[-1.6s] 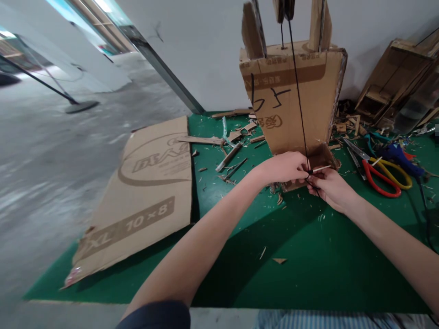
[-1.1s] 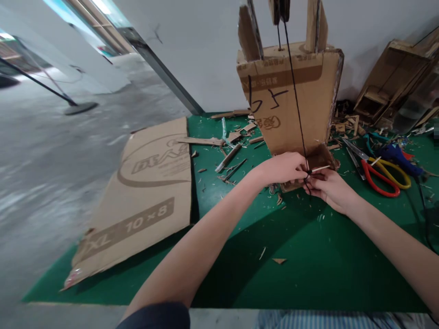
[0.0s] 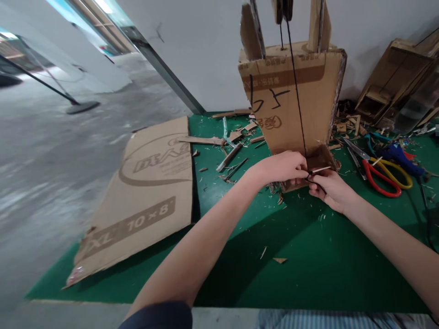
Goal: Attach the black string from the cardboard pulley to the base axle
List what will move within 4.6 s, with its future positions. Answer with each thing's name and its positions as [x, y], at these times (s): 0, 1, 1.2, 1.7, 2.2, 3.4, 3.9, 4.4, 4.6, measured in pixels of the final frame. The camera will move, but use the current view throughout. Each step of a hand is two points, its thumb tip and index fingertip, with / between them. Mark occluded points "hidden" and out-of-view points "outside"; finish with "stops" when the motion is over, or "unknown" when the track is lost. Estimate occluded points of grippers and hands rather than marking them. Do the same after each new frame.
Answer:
right hand: [304, 181]/[308, 174] [312, 188]/[312, 183] [313, 188]/[317, 184] [309, 180]/[315, 184] [315, 183]/[322, 189] [307, 195]/[315, 202] [316, 201]/[312, 206] [302, 207]/[311, 206] [302, 201]/[310, 200]

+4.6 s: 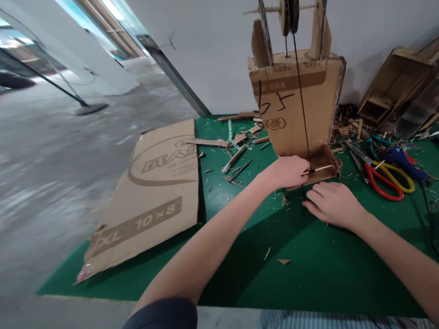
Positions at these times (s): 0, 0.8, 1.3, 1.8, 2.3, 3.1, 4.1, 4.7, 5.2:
left hand: [306, 174]/[302, 178] [305, 179]/[299, 184] [303, 179]/[299, 182] [305, 180]/[302, 179] [302, 175]/[302, 177] [308, 176]/[299, 178] [309, 171]/[312, 174] [308, 174]/[314, 170] [308, 174]/[310, 176]
right hand: [305, 202]/[313, 202] [311, 175]/[310, 180] [310, 175]/[308, 178] [308, 177]/[307, 179] [310, 179]/[310, 182] [310, 178]/[310, 183] [311, 176]/[308, 177] stops

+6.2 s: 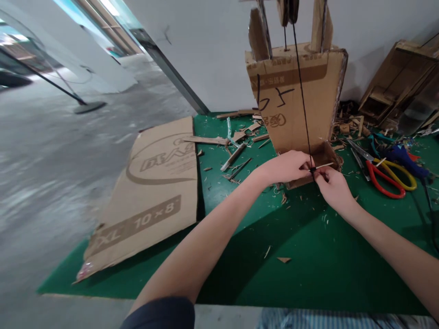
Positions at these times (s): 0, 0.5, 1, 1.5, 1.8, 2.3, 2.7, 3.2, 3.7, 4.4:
right hand: [315, 173]/[313, 177] [315, 175]/[312, 178] [318, 176]/[313, 178] [313, 177]/[311, 180] [317, 180]/[316, 182] [319, 178]/[319, 177] [323, 176]/[315, 175] [333, 180]/[322, 180] [329, 198]/[321, 203] [313, 200]/[313, 201]

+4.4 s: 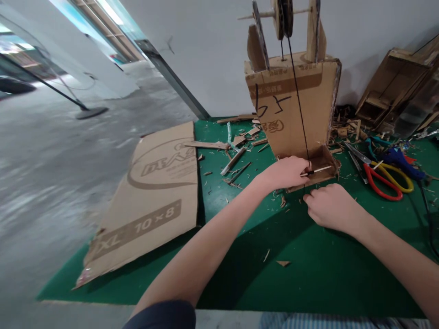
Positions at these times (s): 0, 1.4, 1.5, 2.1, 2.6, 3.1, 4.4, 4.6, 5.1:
left hand: [309, 179]/[306, 178] [303, 179]/[311, 178] [304, 179]/[311, 176] [302, 173]/[306, 174] [308, 175]/[319, 166] [307, 170]/[309, 171] [304, 176]/[303, 181] stops
right hand: [312, 203]/[312, 204] [305, 178]/[311, 178] [305, 178]/[311, 177] [309, 179]/[309, 179] [308, 179]/[308, 178] [308, 180]/[309, 180] stops

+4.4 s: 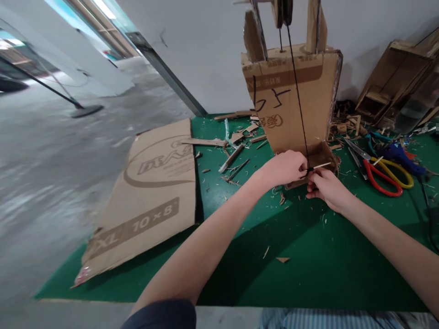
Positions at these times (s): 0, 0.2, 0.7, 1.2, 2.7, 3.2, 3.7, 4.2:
left hand: [303, 173]/[302, 177] [303, 174]/[303, 178] [306, 172]/[305, 179] [305, 173]/[305, 178] [305, 173]/[306, 173] [305, 174]/[305, 175] [303, 175]/[302, 176] [303, 173]/[309, 171]

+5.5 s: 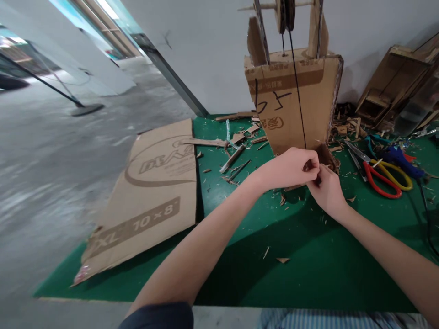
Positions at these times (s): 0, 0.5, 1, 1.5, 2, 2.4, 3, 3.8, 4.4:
left hand: [316, 171]/[314, 176] [307, 171]/[300, 177] [306, 170]/[298, 178] [296, 162]/[290, 168] [298, 165]/[299, 170] [300, 175]/[305, 170] [299, 172]/[307, 168] [295, 172]/[299, 175] [296, 173]/[298, 174]

